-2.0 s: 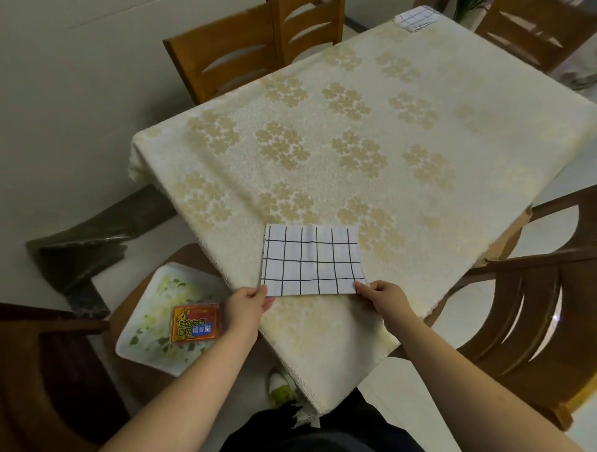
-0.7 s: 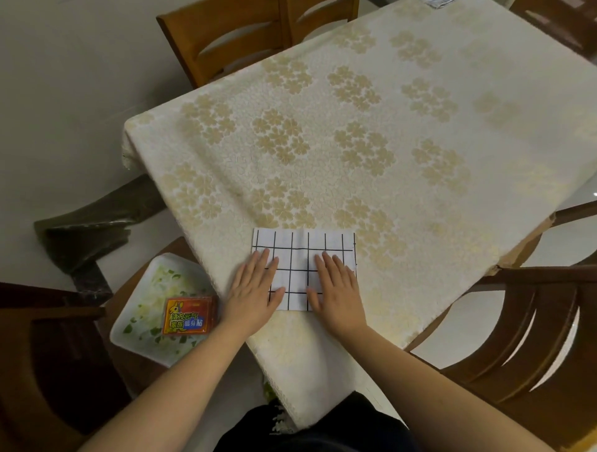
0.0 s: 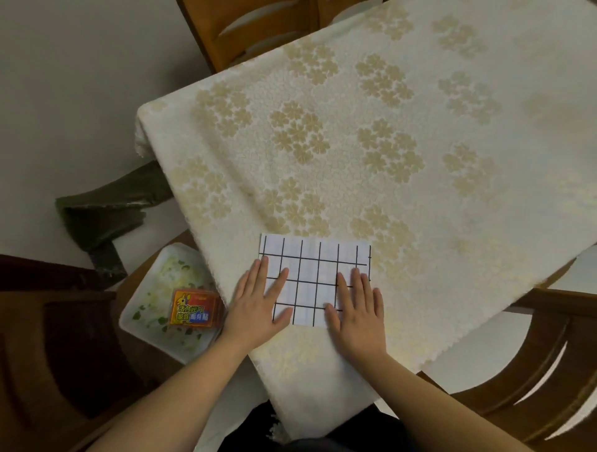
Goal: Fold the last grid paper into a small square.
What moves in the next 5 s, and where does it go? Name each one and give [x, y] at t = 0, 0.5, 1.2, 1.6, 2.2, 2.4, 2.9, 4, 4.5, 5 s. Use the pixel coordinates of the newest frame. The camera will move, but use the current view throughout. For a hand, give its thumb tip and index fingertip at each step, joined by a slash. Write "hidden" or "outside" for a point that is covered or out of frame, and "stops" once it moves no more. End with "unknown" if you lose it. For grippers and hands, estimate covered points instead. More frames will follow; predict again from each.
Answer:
folded white cloth with black grid: [313, 280] [315, 282] [316, 289] [326, 281] [321, 239] [318, 232] [320, 294] stops
left hand: [289, 306]/[281, 267] [261, 289]/[266, 284] [300, 323]/[300, 330] [298, 313]/[298, 310] [271, 224]/[259, 214] [269, 233]/[260, 223] [281, 306]/[272, 290] [283, 297]/[276, 295] [308, 311]/[303, 280] [303, 303]/[296, 271]
right hand: [330, 303]/[342, 273] [319, 226]/[317, 223] [313, 246]/[328, 246] [339, 237]/[358, 245] [370, 215]/[375, 206] [369, 238]/[376, 228] [356, 321]/[365, 308] [318, 305]/[325, 275] [317, 305]/[324, 274] [342, 304]/[353, 274]

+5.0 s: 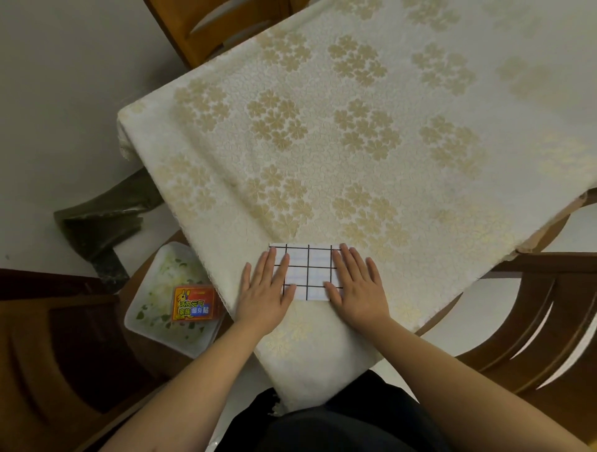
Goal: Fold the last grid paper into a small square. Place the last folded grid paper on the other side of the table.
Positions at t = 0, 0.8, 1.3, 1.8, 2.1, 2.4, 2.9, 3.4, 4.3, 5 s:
folded white cloth with black grid: [308, 272] [313, 271] [314, 269] [309, 264] [295, 289] [305, 316] [310, 438] outside outside outside
left hand: [292, 284]/[283, 253] [277, 271]/[272, 278] [281, 258]/[286, 261] [278, 264]/[282, 254] [249, 294]/[257, 291] [253, 329]/[263, 324] [249, 441]/[259, 438] outside outside outside
right hand: [329, 281]/[339, 251] [351, 277]/[353, 264] [356, 271]/[355, 261] [334, 254]/[322, 265] [325, 276]/[316, 279] [337, 302]/[327, 303] [351, 428]/[343, 419] outside outside outside

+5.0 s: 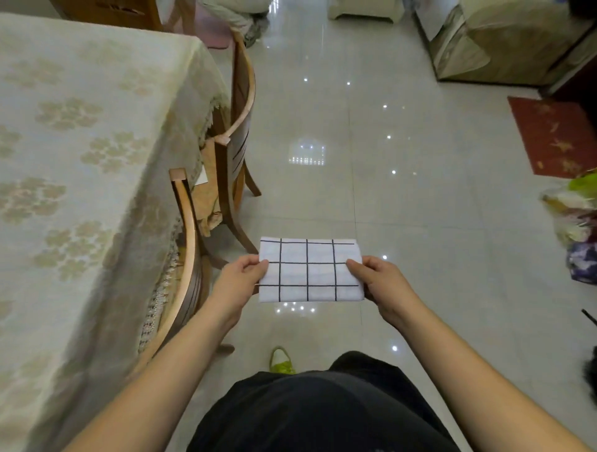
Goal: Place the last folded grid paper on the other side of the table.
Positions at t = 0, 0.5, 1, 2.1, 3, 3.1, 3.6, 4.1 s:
folded white cloth with black grid: [311, 269] [335, 189] [365, 124] [310, 33] outside outside outside outside
left hand: [268, 262]/[273, 263] [297, 181]/[302, 184] [330, 119]/[333, 124] [285, 30]/[286, 39] [284, 3]/[287, 2] [277, 1]/[280, 1] outside outside
right hand: [348, 261]/[344, 266] [368, 185]/[366, 191] [392, 117]/[389, 125] [329, 25]/[330, 31] outside outside outside outside

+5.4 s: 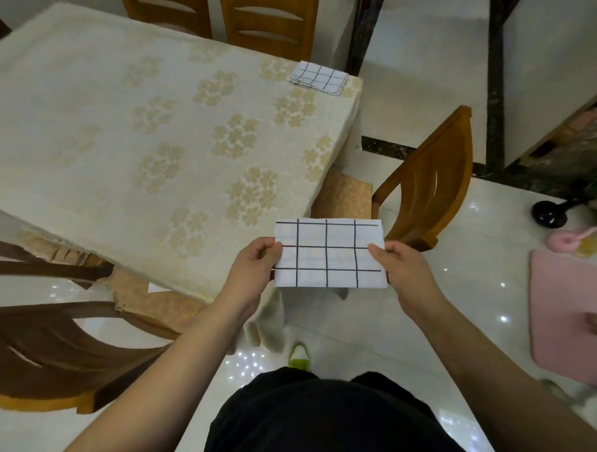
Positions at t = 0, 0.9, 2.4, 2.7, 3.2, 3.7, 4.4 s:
folded white cloth with black grid: [329, 253] [449, 182] [501, 69] [485, 58] [436, 33] [397, 22] [359, 32]
left hand: [279, 245]/[286, 248] [416, 181]/[421, 184] [489, 63]/[486, 70] [470, 53]/[469, 58] [424, 31]/[422, 38] [391, 25]/[391, 29] [368, 44]/[369, 40]
right hand: [371, 242]/[373, 246] [493, 162]/[490, 165] [528, 42]/[525, 48] [512, 39]/[507, 39] [457, 9]/[452, 14] outside/[403, 1] [349, 9]/[347, 11]

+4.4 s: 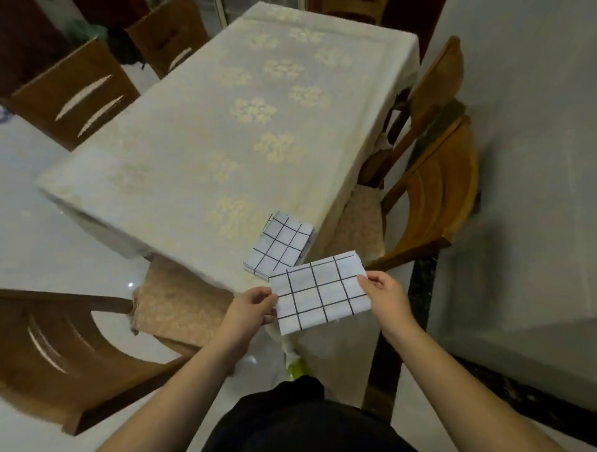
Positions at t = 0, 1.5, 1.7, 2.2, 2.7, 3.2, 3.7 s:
folded white cloth with black grid: [319, 292] [279, 249] [279, 248] [279, 254] stops
left hand: [275, 296]/[280, 298] [253, 265]/[249, 269] [249, 256]/[236, 260] [279, 253]/[256, 242] [281, 257]/[257, 242] [282, 259]/[257, 243] [275, 246]/[252, 232]
right hand: [359, 274]/[358, 272] [290, 219]/[294, 219] [287, 217]/[289, 212] [275, 244]/[263, 232] [276, 246]/[261, 231] [277, 246]/[260, 229] [272, 238]/[255, 224]

